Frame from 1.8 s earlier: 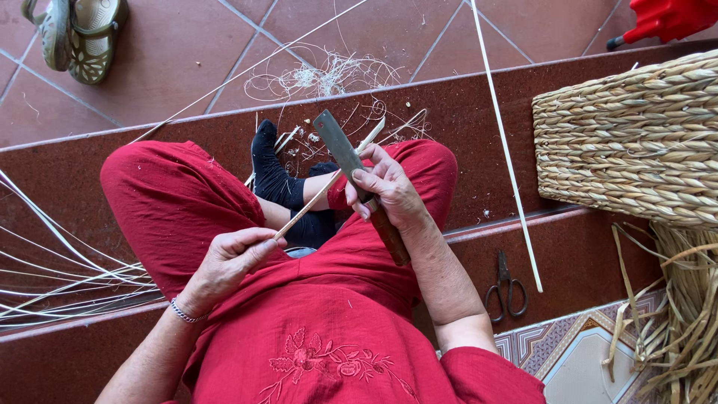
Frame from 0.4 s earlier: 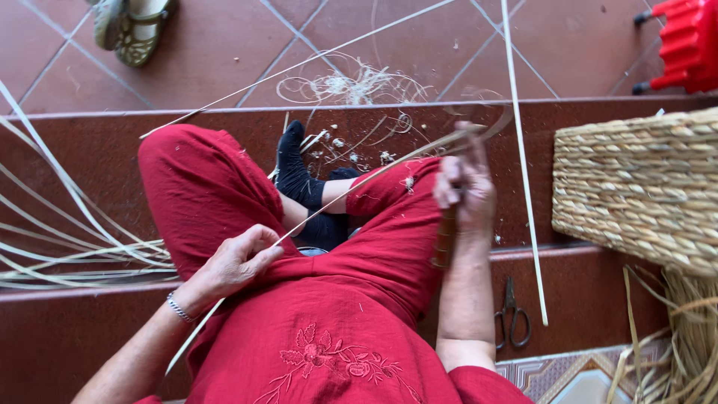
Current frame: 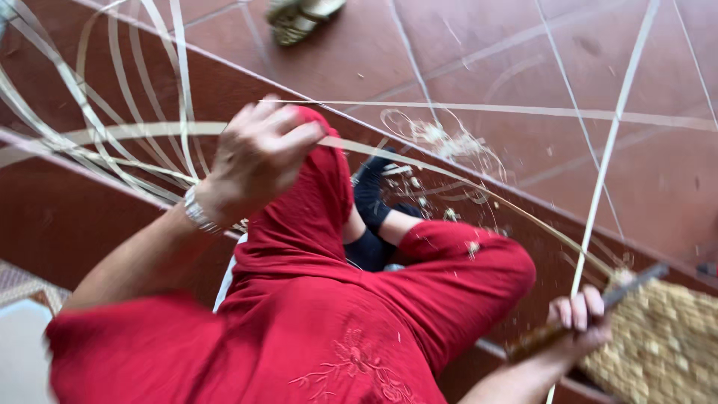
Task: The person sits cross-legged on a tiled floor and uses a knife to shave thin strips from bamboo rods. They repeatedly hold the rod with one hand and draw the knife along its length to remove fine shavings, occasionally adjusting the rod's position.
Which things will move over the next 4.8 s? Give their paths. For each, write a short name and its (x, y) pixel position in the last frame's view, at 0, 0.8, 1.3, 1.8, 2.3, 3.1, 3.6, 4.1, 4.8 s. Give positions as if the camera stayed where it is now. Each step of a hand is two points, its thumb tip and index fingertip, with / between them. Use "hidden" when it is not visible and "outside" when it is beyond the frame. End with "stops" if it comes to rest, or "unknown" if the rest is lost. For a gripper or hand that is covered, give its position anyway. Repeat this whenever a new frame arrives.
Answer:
knife with wooden handle: (586, 312) (463, 269) (482, 256) (466, 266) (446, 263) (437, 264) (437, 268) stops
long bamboo strip: (325, 141) (295, 108) (307, 133) (314, 166) (317, 170) (323, 177) (325, 180) (329, 182) (328, 190)
left hand: (306, 147)/(314, 137) (376, 162)/(375, 140) (412, 164)/(404, 160) (402, 207)/(406, 198) (415, 226)/(417, 220) (417, 235)/(412, 227) (418, 236)/(412, 230) (419, 242)/(414, 237) (422, 253)/(417, 246)
right hand: (612, 305)/(621, 285) (478, 250)/(471, 221) (508, 230)/(494, 203) (485, 246)/(464, 209) (474, 258)/(443, 225) (458, 269)/(426, 233) (455, 276)/(426, 239) (451, 281)/(424, 244) (451, 284)/(426, 250)

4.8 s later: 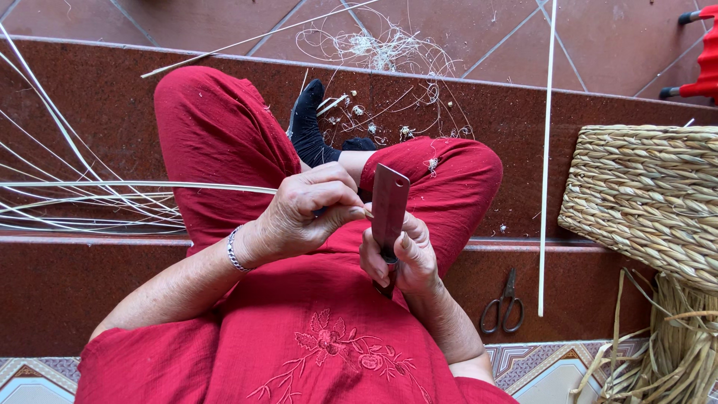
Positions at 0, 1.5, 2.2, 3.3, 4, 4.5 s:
knife with wooden handle: (386, 231) (384, 228) (398, 228) (451, 218) (407, 218) (392, 220)
left hand: (366, 216)/(357, 210) (360, 223)/(346, 219) (349, 217)/(341, 214) (340, 191)/(337, 187) (340, 201)/(334, 197) (344, 206)/(336, 199)
right hand: (407, 239)/(370, 209) (410, 227)/(365, 209) (424, 228)/(357, 208) (472, 217)/(403, 181) (435, 205)/(365, 189) (421, 207)/(355, 190)

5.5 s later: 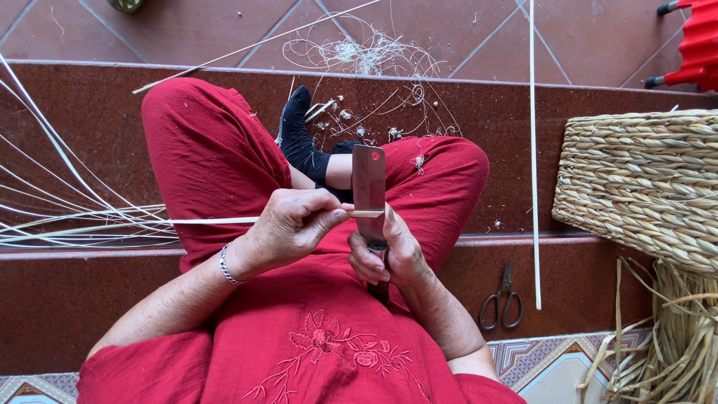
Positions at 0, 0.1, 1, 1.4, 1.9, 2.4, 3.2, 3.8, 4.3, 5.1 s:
knife with wooden handle: (371, 222) (373, 220) (379, 214) (383, 200) (397, 185) (387, 181) (325, 208) (490, 205) (488, 269) (494, 287)
long bamboo strip: (224, 220) (225, 223) (242, 199) (239, 198) (249, 193) (181, 170) (250, 161) (306, 148) (345, 153) (356, 173)
left hand: (346, 216)/(342, 211) (346, 212)/(341, 211) (369, 210)/(386, 195) (360, 199)/(358, 192) (162, 212)/(158, 209) outside (285, 159)/(271, 122) (297, 152)/(297, 142) (338, 154)/(333, 150) (355, 178)/(356, 171)
right hand: (398, 213)/(347, 203) (396, 208)/(348, 200) (395, 196)/(366, 213) (397, 176)/(366, 181) (415, 161)/(384, 164) (413, 147)/(374, 137) (361, 163)/(311, 148) (469, 202)/(504, 179) (465, 270)/(507, 264) (413, 186)/(399, 176)

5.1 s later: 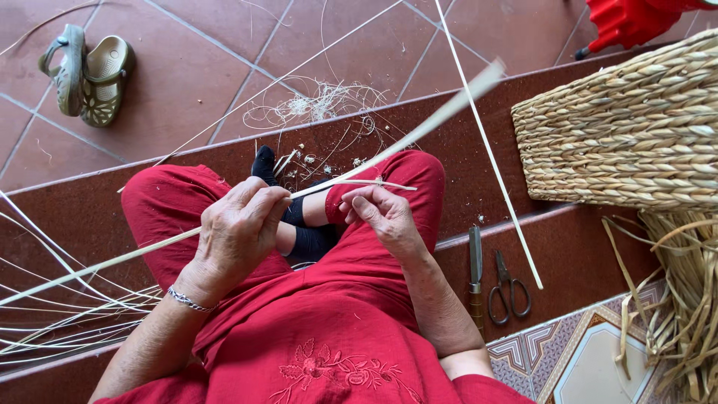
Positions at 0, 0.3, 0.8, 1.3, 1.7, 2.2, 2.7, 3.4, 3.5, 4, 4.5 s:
long bamboo strip: (286, 198) (303, 232) (499, 333) (310, 368) (286, 304) (265, 247) (252, 225) (252, 207) (254, 207) (245, 206) (216, 192)
left hand: (287, 202)/(285, 196) (289, 245)/(285, 239) (280, 335)/(269, 319) (280, 360)/(258, 336) (231, 300)/(221, 291) (249, 255)/(239, 251) (238, 232)/(236, 227) (240, 216)/(238, 213) (238, 215)/(236, 215) (230, 217)/(229, 224) (213, 199)/(215, 198)
right hand: (357, 197)/(344, 192) (384, 207)/(358, 204) (392, 393)/(395, 390) (384, 279)/(374, 280) (374, 183)/(366, 199) (374, 118)/(372, 124) (355, 183)/(315, 164) (304, 140)/(294, 148) (304, 138)/(295, 146) (311, 126)/(306, 134) (298, 119)/(276, 120)

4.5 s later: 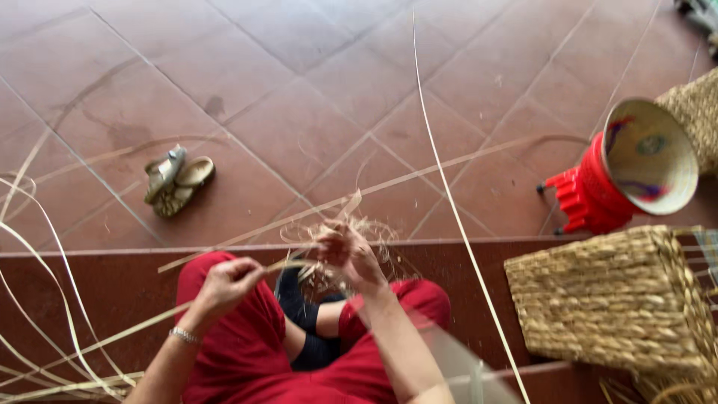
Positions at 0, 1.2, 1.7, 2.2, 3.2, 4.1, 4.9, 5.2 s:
long bamboo strip: (269, 267) (383, 351) (296, 338) (283, 313) (297, 289) (292, 286) (292, 285) (302, 273)
left hand: (265, 272)/(265, 272) (245, 389)/(248, 359) (291, 347)/(273, 344) (269, 314)/(243, 319) (290, 294)/(265, 306) (275, 292)/(254, 302) (289, 286)/(282, 286) (284, 280)/(287, 276)
right hand: (346, 227)/(329, 225) (363, 370)/(345, 385) (386, 251)/(373, 261) (393, 223)/(384, 230) (306, 289)/(296, 289) (334, 257)/(332, 263) (337, 252)/(335, 258) (358, 255)/(354, 253)

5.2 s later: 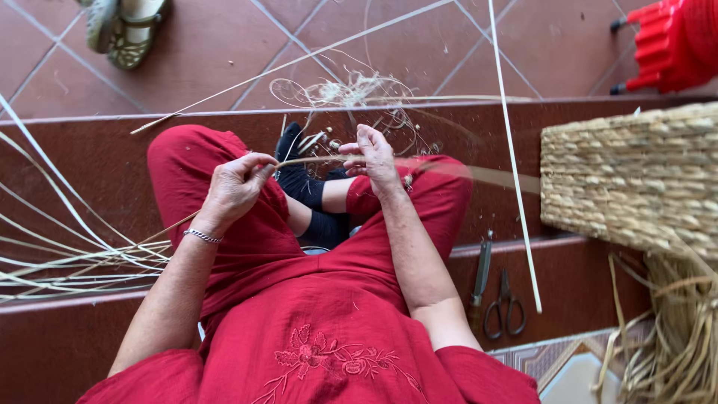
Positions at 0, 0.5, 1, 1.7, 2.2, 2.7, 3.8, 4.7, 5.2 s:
black scissors: (505, 304) (505, 304) (495, 299) (450, 269) (329, 206) (370, 228) (497, 324) (513, 313) (513, 313)
long bamboo strip: (292, 162) (335, 135) (338, 115) (312, 130) (301, 148) (298, 161) (344, 129) stops
thin bamboo offcut: hidden hidden hidden hidden hidden hidden (290, 58) (399, 184) (398, 175)
left hand: (272, 168)/(275, 162) (279, 137)/(279, 142) (282, 126)/(285, 129) (280, 144)/(287, 142) (281, 161)/(288, 159) (278, 175)/(283, 173) (272, 105)/(279, 101) (288, 243)/(291, 232) (346, 229)/(356, 214)
right hand: (363, 132)/(358, 128) (473, 264)/(477, 265) (490, 319)/(498, 310) (459, 279)/(423, 241) (347, 194)/(302, 194) (359, 234)/(352, 214) (484, 325)/(509, 317) (443, 164)/(418, 156) (405, 169)/(386, 159)

